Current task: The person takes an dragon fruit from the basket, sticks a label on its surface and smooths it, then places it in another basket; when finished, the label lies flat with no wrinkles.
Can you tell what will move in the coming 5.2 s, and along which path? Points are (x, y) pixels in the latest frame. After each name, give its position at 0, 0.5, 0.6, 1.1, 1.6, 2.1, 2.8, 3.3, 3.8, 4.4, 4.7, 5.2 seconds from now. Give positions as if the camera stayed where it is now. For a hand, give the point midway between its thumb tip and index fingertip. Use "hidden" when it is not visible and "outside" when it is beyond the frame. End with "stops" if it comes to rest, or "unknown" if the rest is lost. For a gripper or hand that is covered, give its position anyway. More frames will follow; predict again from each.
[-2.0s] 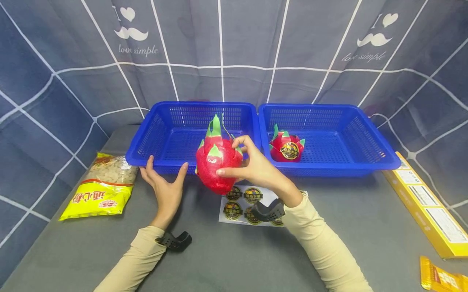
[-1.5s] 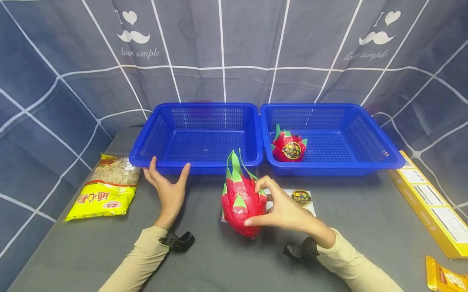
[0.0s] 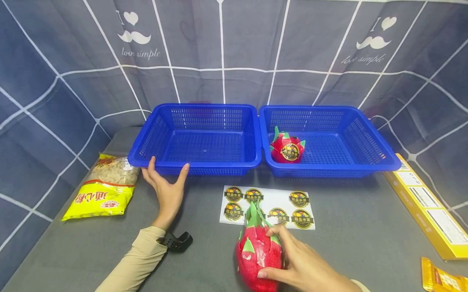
round black and gold label: (299, 199) (299, 199) (299, 199) (299, 199) (299, 199) (299, 199) (298, 199) (300, 200) (293, 206) (285, 221) (280, 230) (284, 226)
right hand: (261, 258) (255, 254) (258, 249) (285, 208) (301, 193) (302, 195) (304, 196) (302, 200) (291, 205) (277, 220) (272, 230) (276, 224)

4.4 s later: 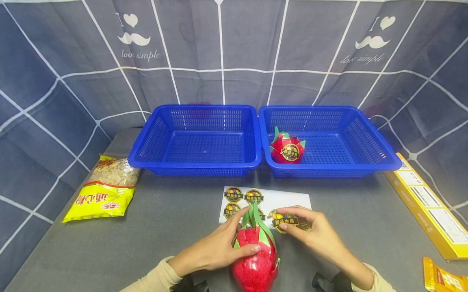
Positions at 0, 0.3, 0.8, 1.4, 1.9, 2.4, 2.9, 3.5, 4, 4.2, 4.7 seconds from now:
red dragon fruit with green leaves: (255, 258) (256, 258) (254, 257) (245, 223) (244, 215) stops
round black and gold label: (284, 221) (279, 230) (283, 226) (291, 216) (277, 221) (257, 225) (254, 224) (254, 224) (254, 226) stops
left hand: (253, 228) (256, 235) (255, 238) (237, 207) (234, 201) (233, 200) (233, 199) (232, 199) (233, 201) stops
right hand: (277, 221) (273, 230) (277, 224) (285, 215) (270, 220) (249, 222) (247, 221) (251, 213) stops

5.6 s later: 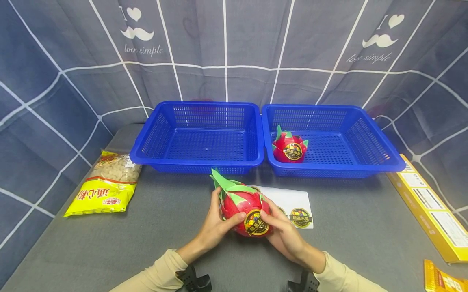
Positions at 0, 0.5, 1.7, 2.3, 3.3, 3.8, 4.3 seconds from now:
red dragon fruit with green leaves: (245, 211) (244, 210) (249, 217) (253, 229) (255, 228) (267, 216) (308, 179)
round black and gold label: (257, 223) (257, 220) (257, 232) (258, 252) (257, 255) (268, 242) (304, 203)
left hand: (235, 200) (233, 199) (238, 204) (244, 212) (249, 219) (248, 211) (243, 203)
right hand: (255, 203) (256, 201) (255, 210) (257, 222) (257, 227) (271, 213) (317, 175)

